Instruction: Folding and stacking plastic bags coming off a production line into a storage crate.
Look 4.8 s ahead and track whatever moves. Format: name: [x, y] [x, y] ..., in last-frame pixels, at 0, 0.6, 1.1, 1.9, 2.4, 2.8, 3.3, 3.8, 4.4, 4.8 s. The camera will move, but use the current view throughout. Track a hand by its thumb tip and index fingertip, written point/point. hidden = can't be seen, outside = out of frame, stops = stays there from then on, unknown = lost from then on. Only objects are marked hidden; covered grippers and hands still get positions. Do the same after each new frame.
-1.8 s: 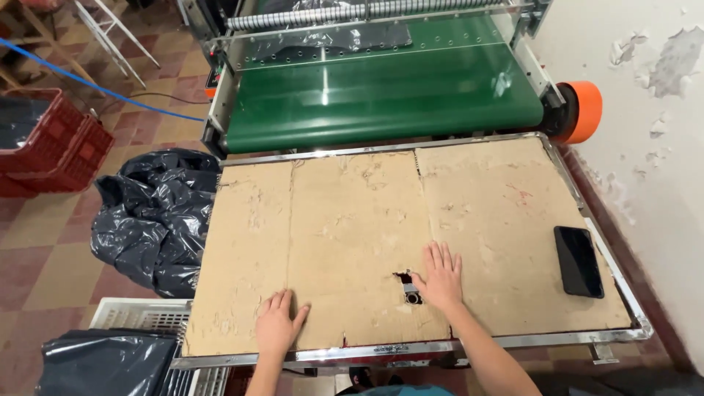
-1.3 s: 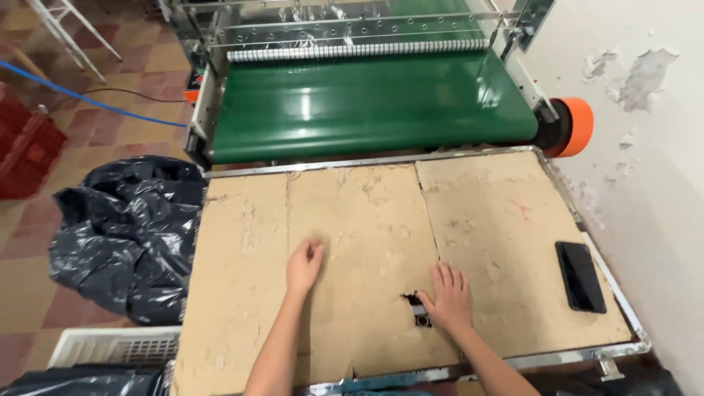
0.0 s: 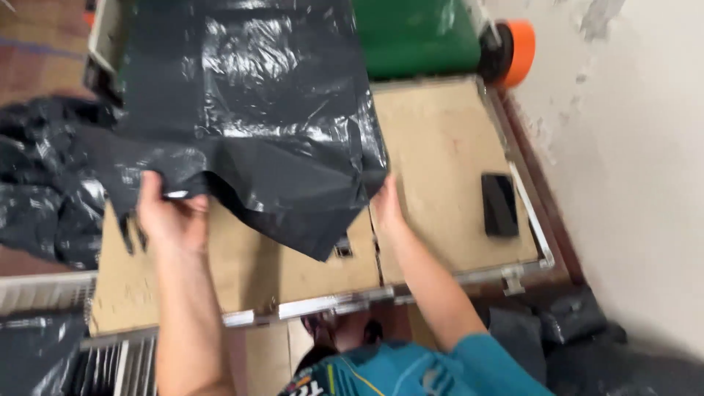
black plastic bag: [248, 116] [232, 264] [219, 284] [209, 269] [230, 262] [228, 264] outside [251, 229] [241, 175] [245, 179]
left hand: [150, 168]/[164, 166] [217, 395]/outside [122, 386]/[138, 394] [110, 341]/[114, 354] [142, 334]/[133, 334] [143, 342]/[133, 327] outside outside/[20, 243] [120, 300]/[113, 312] [121, 319]/[114, 323]
right hand: [392, 173]/[377, 170] [390, 293]/[387, 296] [377, 317]/[374, 308] [344, 333]/[360, 337] [381, 332]/[381, 318] [387, 329]/[400, 321] outside [406, 163]/[376, 156] [392, 243]/[406, 253] [408, 265]/[417, 275]

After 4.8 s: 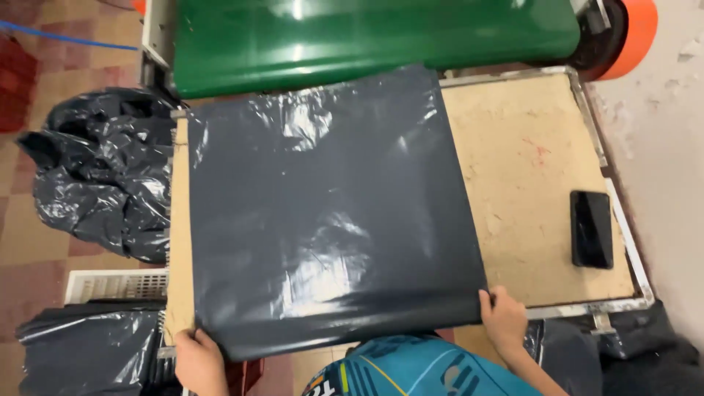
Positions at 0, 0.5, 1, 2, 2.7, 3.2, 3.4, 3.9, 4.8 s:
black plastic bag: [330, 215] [329, 223] [327, 216] [329, 247] [325, 249] [328, 252] [339, 227] [311, 241] [314, 241]
left hand: [199, 333]/[193, 335] [333, 215]/[321, 190] [338, 207]/[325, 183] [230, 199]/[224, 186] [207, 228]/[193, 229] [231, 179]/[233, 174] [204, 163]/[202, 162] [225, 282]/[219, 279] [285, 236]/[258, 212]
right hand: [483, 293]/[491, 304] [371, 172]/[370, 155] [422, 117]/[441, 106] [447, 188]/[435, 184] [380, 160]/[377, 116] [416, 158]/[416, 147] [426, 123]/[434, 120] [455, 242]/[452, 246] [359, 222]/[366, 194]

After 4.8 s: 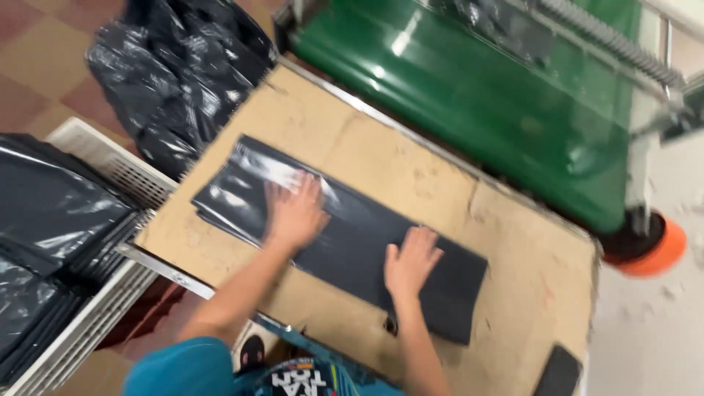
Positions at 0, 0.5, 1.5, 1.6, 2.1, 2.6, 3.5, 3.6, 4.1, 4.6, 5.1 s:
black plastic bag: [347, 236] [349, 240] [380, 282] [381, 275] [374, 285] [393, 296] [25, 206] [33, 205] [28, 213] [29, 202] [29, 202]
left hand: [327, 216]/[320, 182] [271, 209]/[254, 174] [333, 255]/[327, 258] [324, 265]/[310, 273] [343, 265]/[329, 260] [388, 283]/[388, 270] outside outside outside [89, 272]/[84, 261] [244, 347]/[245, 338]
right hand: [390, 246]/[414, 228] [441, 248]/[465, 247] [379, 340]/[364, 329] [379, 343]/[364, 332] [384, 355]/[388, 345] [431, 310]/[446, 293] [31, 197]/[48, 169] [45, 193]/[57, 169] [34, 229]/[24, 202] [310, 278]/[320, 254] [414, 315]/[440, 303]

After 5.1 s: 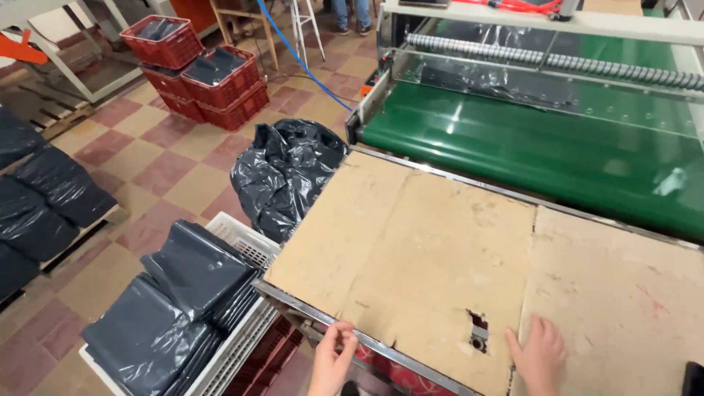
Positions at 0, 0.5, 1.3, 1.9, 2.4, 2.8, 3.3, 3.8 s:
left hand: [354, 336]/[354, 331] [370, 304]/[371, 297] [372, 259]/[368, 260] [368, 258]/[364, 262] [370, 258]/[366, 261] [369, 258]/[366, 261] [369, 256]/[367, 261] [393, 241]/[389, 246]
right hand: [509, 333]/[535, 319] [508, 338]/[533, 325] [500, 304]/[531, 292] [493, 307]/[528, 295] [496, 303]/[529, 294] [497, 301]/[529, 292] stops

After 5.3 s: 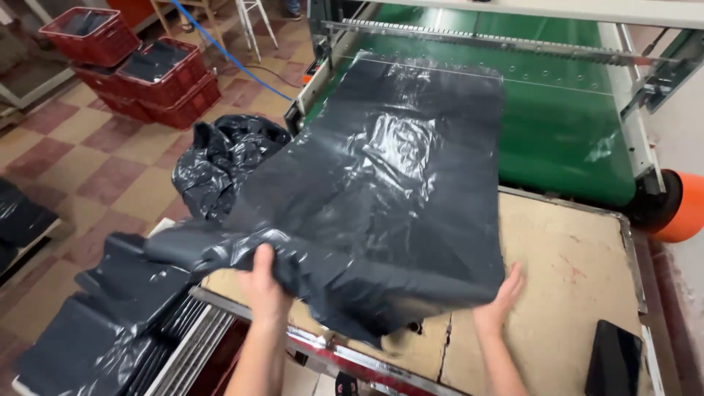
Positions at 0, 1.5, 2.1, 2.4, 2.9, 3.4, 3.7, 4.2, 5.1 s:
black plastic bag: [380, 198] [370, 204] [364, 204] [353, 213] [367, 226] [376, 221] [378, 219] [367, 238] [375, 258]
left hand: [265, 246]/[263, 237] [260, 258]/[257, 260] [258, 252]/[257, 255] [245, 266]/[231, 270] [338, 238]/[336, 215] [377, 214]/[376, 195] [378, 209]/[379, 190] [293, 214]/[288, 206] [305, 186]/[302, 179]
right hand: [477, 284]/[512, 266] [491, 306]/[517, 305] [489, 308]/[509, 301] [485, 339]/[506, 328] [419, 258]/[430, 239] [477, 187]/[503, 189] [475, 180]/[489, 172] [490, 244]/[478, 239] [471, 211]/[471, 208]

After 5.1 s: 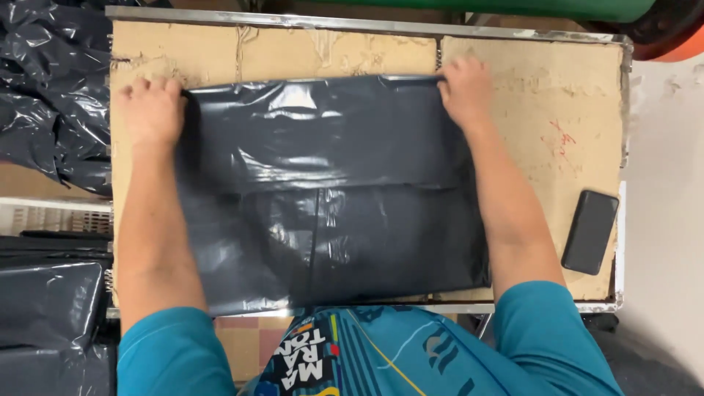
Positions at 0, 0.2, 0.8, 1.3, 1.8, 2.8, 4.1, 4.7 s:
black plastic bag: [330, 192] [318, 173] [315, 200] [318, 210] [330, 209] [347, 255] [396, 214] [402, 211]
left hand: [181, 102]/[169, 90] [134, 94]/[125, 92] [204, 263]/[204, 249] [312, 249]/[300, 215] [324, 205]/[318, 170] [320, 268]/[318, 266] [324, 218]/[311, 223] [388, 187]/[375, 170]
right hand: [442, 82]/[441, 77] [486, 70]/[483, 71] [459, 231]/[450, 225] [307, 245]/[312, 207] [329, 192]/[338, 158] [310, 313]/[312, 304] [460, 202]/[475, 193] [452, 196]/[483, 174]

